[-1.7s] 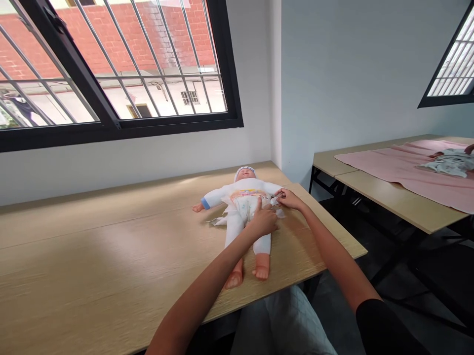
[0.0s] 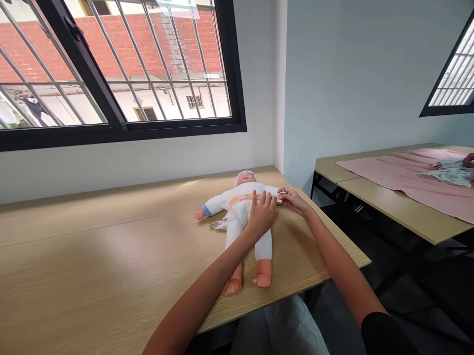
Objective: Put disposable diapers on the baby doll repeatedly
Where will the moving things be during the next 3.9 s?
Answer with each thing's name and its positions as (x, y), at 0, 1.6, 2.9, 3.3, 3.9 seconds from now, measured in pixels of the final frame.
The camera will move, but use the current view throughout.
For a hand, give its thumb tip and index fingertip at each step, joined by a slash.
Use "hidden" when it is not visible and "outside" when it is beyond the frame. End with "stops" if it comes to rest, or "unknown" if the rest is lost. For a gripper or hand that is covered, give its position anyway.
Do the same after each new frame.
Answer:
right hand: (278, 198)/(278, 193) (260, 196)/(261, 191) (280, 193)/(281, 196) (279, 193)/(280, 197) (218, 217)/(221, 210)

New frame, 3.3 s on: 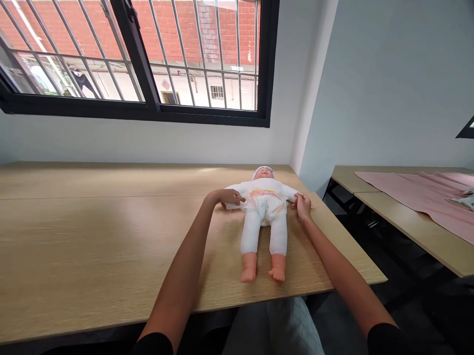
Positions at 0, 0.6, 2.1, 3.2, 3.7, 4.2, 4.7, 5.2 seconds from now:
right hand: (296, 193)/(296, 196) (236, 205)/(239, 199) (252, 202)/(255, 193) (315, 194)/(311, 194) (314, 194)/(310, 195) (277, 192)/(275, 190) (271, 197)/(279, 199) (274, 195)/(281, 200)

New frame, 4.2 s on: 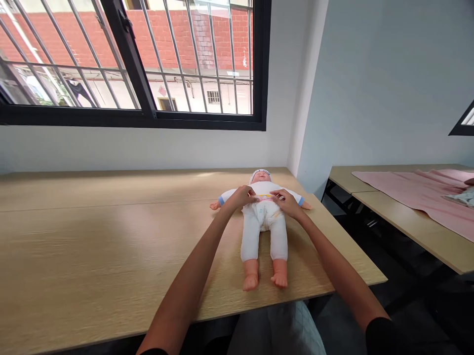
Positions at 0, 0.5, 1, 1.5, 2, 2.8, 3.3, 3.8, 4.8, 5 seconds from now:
left hand: (259, 201)/(254, 200) (259, 201)/(253, 201) (259, 198)/(256, 200) (264, 198)/(261, 197) (263, 200)/(256, 200) (263, 195)/(260, 196) (271, 201)/(257, 202) (267, 197)/(261, 201) stops
right hand: (275, 196)/(273, 194) (269, 201)/(277, 203) (272, 199)/(280, 204) (274, 196)/(278, 204) (273, 195)/(276, 202) (290, 188)/(288, 196) (310, 197)/(309, 195) (307, 191)/(308, 193) (294, 192)/(296, 193) (294, 193)/(296, 192)

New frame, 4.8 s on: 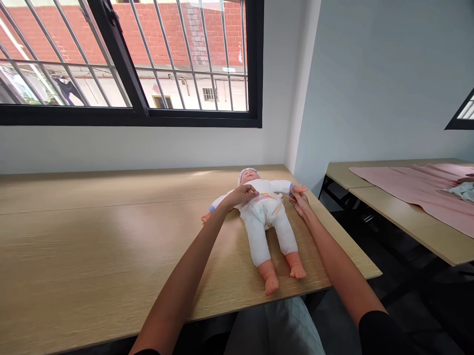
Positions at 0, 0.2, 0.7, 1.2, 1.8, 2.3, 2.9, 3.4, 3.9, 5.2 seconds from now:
baby doll in white outfit: (263, 209) (263, 209) (263, 209) (253, 214) stops
white disposable diaper: (264, 210) (264, 210) (265, 210) (254, 216) stops
left hand: (259, 194)/(256, 198) (259, 194)/(256, 198) (259, 194)/(256, 198) (272, 194)/(278, 185) (273, 190)/(271, 190) (262, 186)/(260, 183) (263, 185)/(260, 185) (264, 185)/(261, 186) (266, 183)/(262, 186) (274, 188)/(267, 191)
right hand: (289, 189)/(292, 189) (290, 189)/(292, 189) (288, 188)/(291, 188) (276, 189)/(282, 189) (271, 193)/(271, 185) (268, 196)/(274, 181) (273, 195)/(272, 184) (274, 195)/(273, 187) (278, 192)/(276, 191) (279, 192)/(280, 193)

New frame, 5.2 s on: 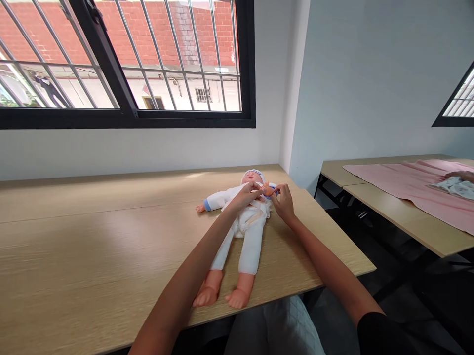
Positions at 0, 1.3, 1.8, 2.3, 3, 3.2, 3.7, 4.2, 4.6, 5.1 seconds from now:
right hand: (274, 192)/(275, 194) (278, 187)/(280, 188) (265, 198)/(273, 184) (265, 195)/(268, 183) (269, 192)/(268, 194) (268, 193)/(268, 196) (265, 196)/(274, 185) (271, 195)/(268, 184) (271, 194)/(268, 189) (275, 192)/(269, 183)

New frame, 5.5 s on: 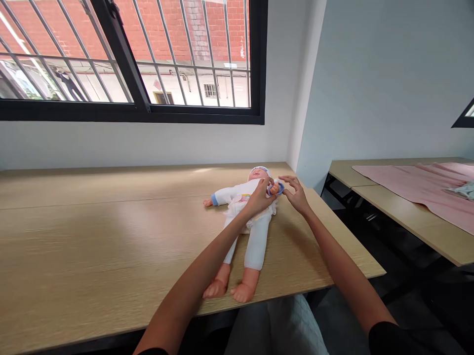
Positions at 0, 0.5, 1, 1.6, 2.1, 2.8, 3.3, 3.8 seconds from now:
right hand: (284, 189)/(279, 179) (282, 188)/(279, 187) (283, 185)/(282, 185) (282, 184)/(281, 185) (278, 188)/(277, 188) (279, 190)/(275, 189) (280, 188)/(276, 187) (278, 190)/(273, 190)

